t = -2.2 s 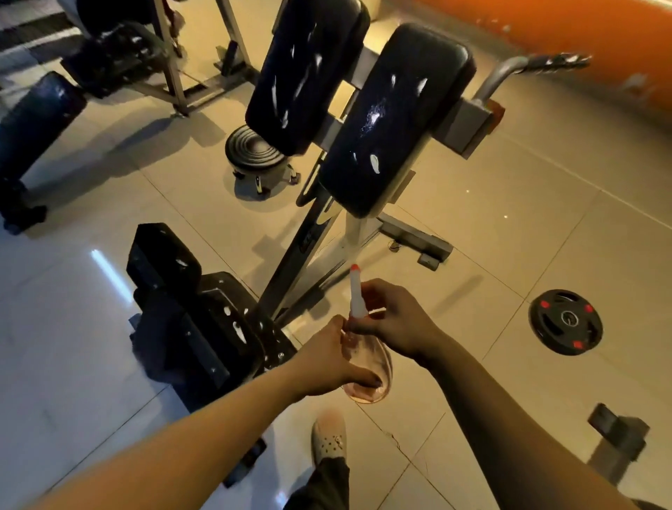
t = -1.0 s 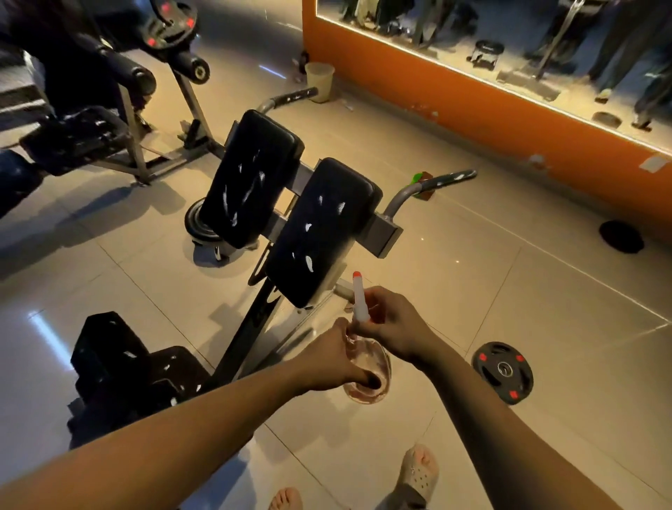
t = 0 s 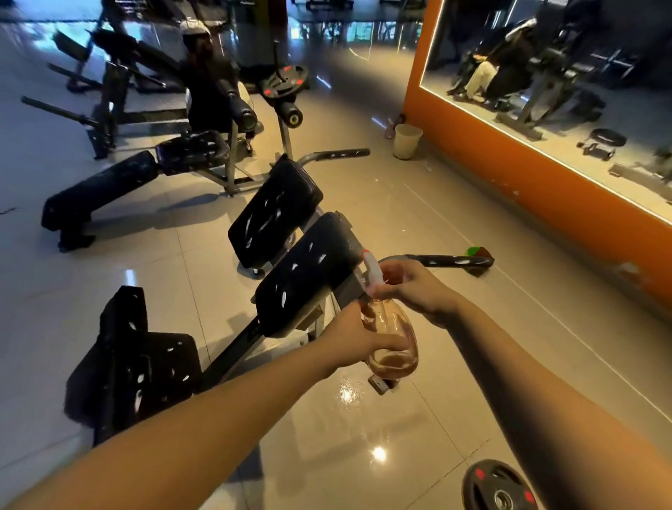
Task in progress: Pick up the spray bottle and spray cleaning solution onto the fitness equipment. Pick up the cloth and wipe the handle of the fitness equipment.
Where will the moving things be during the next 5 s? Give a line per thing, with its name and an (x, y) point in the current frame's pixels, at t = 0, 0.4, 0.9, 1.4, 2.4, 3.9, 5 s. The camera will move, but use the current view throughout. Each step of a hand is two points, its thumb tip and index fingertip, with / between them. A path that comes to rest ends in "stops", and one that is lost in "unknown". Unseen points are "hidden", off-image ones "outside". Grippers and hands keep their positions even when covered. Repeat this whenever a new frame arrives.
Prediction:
clear pink spray bottle with red and white trigger: (387, 328) (419, 359) (444, 395) (648, 340) (657, 183) (511, 253) (511, 252)
reddish-brown cloth: (481, 262) (481, 262) (481, 262) (481, 262) (481, 262) (481, 261) (492, 234)
left hand: (408, 344)/(382, 307) (427, 366)/(400, 332) (442, 416)/(408, 365) (598, 377)/(568, 335) (633, 220)/(617, 216) (484, 254)/(476, 252) (502, 219)/(505, 219)
right hand: (366, 288)/(367, 285) (377, 312)/(376, 311) (401, 355)/(396, 332) (613, 304)/(600, 304) (663, 194)/(654, 193) (503, 258)/(503, 258) (498, 237)/(496, 232)

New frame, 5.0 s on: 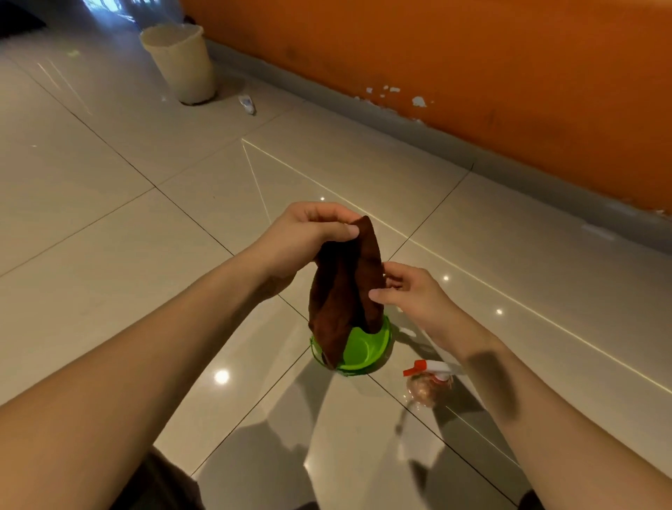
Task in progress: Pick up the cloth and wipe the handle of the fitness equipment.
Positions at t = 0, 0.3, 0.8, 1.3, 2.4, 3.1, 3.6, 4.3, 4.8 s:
reddish-brown cloth: (344, 289) (310, 208) hidden hidden hidden hidden hidden hidden hidden
left hand: (351, 231)/(362, 231) (246, 100)/(261, 113) unknown
right hand: (371, 293)/(363, 273) (340, 208)/(360, 204) unknown

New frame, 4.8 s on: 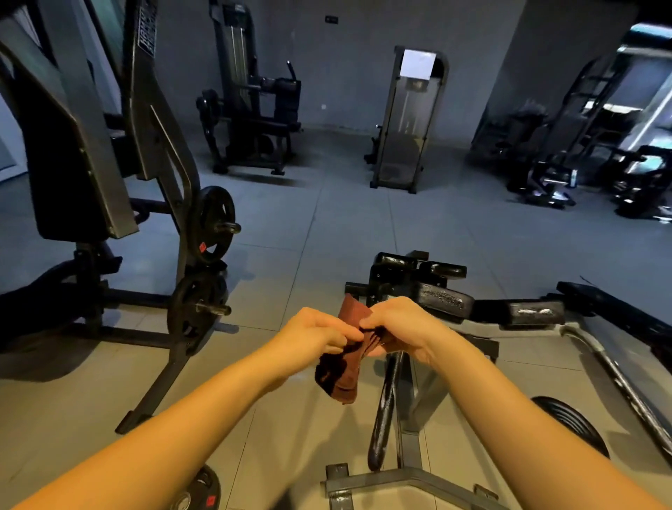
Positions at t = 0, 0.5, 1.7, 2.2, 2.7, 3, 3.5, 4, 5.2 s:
reddish-brown cloth: (346, 358) (386, 355) (370, 341) (367, 348) (375, 347) (386, 367) (389, 329) (384, 368) (391, 342)
left hand: (341, 338)/(363, 334) (371, 354)/(376, 343) (351, 328)/(347, 326) (366, 326)/(364, 326) (382, 345)/(388, 336) (393, 348)/(395, 347) (388, 330)/(393, 318) (387, 372)/(393, 363) (398, 345)/(399, 338)
right hand: (361, 322)/(358, 328) (419, 316)/(407, 313) (395, 339)/(394, 335) (375, 322)/(381, 340) (399, 346)/(388, 346) (400, 352)/(403, 356) (412, 332)/(411, 335) (404, 333)/(407, 336) (404, 331)/(403, 338)

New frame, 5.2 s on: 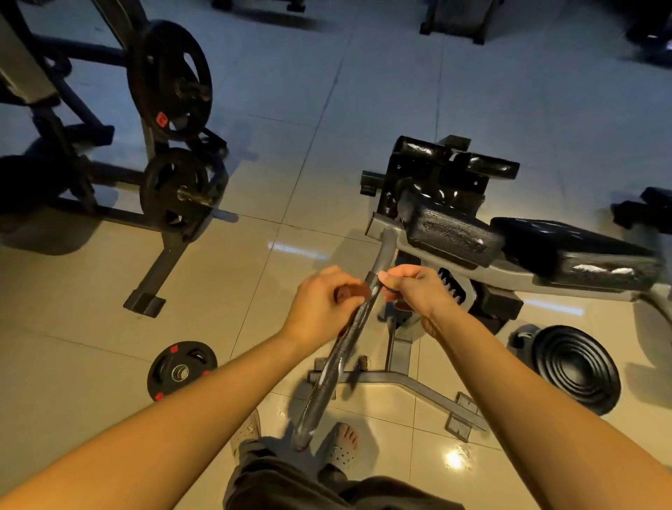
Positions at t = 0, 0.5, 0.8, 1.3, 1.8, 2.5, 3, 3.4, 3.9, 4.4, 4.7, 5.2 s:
reddish-brown cloth: (351, 294) (324, 352) (312, 389) (326, 358) (347, 322) (321, 364) (301, 409) (305, 394) (303, 402) (324, 356) (340, 334) (362, 300)
left hand: (361, 299)/(364, 289) (333, 358)/(337, 348) (319, 396)/(326, 390) (332, 366)/(342, 351) (349, 332)/(358, 319) (325, 369)/(333, 361) (301, 416)/(310, 409) (308, 403)/(314, 395) (308, 412)/(315, 403) (329, 363)/(336, 352) (350, 340)/(355, 329) (368, 305)/(372, 294)

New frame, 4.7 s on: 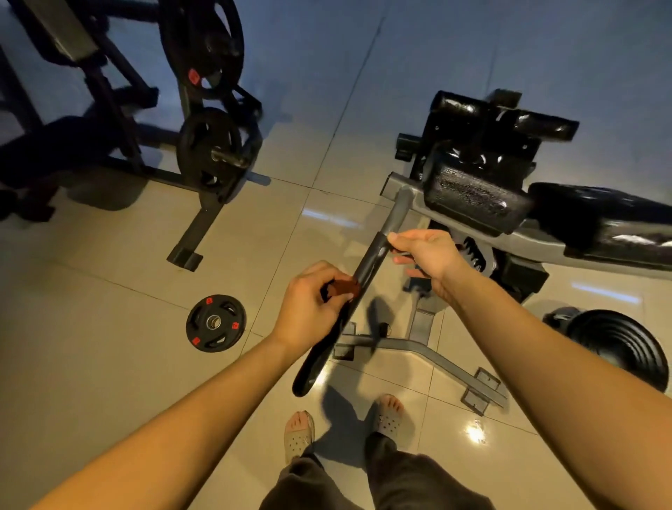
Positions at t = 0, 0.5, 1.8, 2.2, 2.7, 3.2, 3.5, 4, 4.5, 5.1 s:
reddish-brown cloth: (340, 289) (365, 258) (326, 307) (361, 238) (357, 225) (332, 269) (321, 325) (339, 301) (346, 321) (352, 295)
left hand: (350, 296)/(355, 285) (370, 263)/(375, 252) (328, 314)/(338, 300) (367, 244)/(371, 229) (367, 232)/(365, 220) (347, 273)/(346, 262) (333, 327)/(336, 311) (353, 306)/(347, 288) (310, 329)/(302, 323) (319, 345)/(317, 335)
right hand: (389, 233)/(391, 238) (387, 233)/(389, 236) (383, 229)/(386, 233) (381, 226)/(385, 229) (381, 224)/(384, 230) (381, 227)/(384, 232) (387, 233)/(390, 242) (377, 292)/(362, 304) (348, 303)/(356, 305) (354, 297)/(353, 284)

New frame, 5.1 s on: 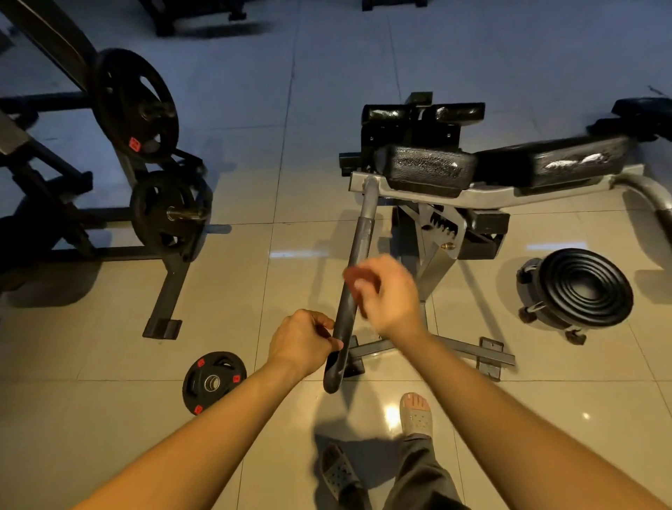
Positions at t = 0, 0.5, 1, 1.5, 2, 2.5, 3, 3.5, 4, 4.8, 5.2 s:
reddish-brown cloth: (358, 281) (364, 288) (352, 306) (353, 326) (361, 329) (360, 299) (357, 267) (364, 244) (367, 232) (345, 356) (363, 295)
left hand: (341, 340)/(336, 332) (338, 341)/(338, 335) (338, 339)/(338, 332) (327, 362)/(337, 340) (330, 372)/(337, 357) (338, 375)/(334, 360) (340, 373)/(332, 368) (340, 373)/(330, 369) (340, 377)/(327, 378) (338, 371)/(337, 369) (336, 370)/(327, 357)
right hand: (360, 282)/(356, 270) (362, 290)/(360, 276) (355, 308)/(349, 295) (352, 330)/(350, 317) (360, 327)/(358, 315) (357, 302)/(358, 289) (356, 268)/(352, 258) (364, 241)/(361, 235) (369, 225)/(365, 219) (344, 356)/(334, 347) (361, 290)/(356, 280)

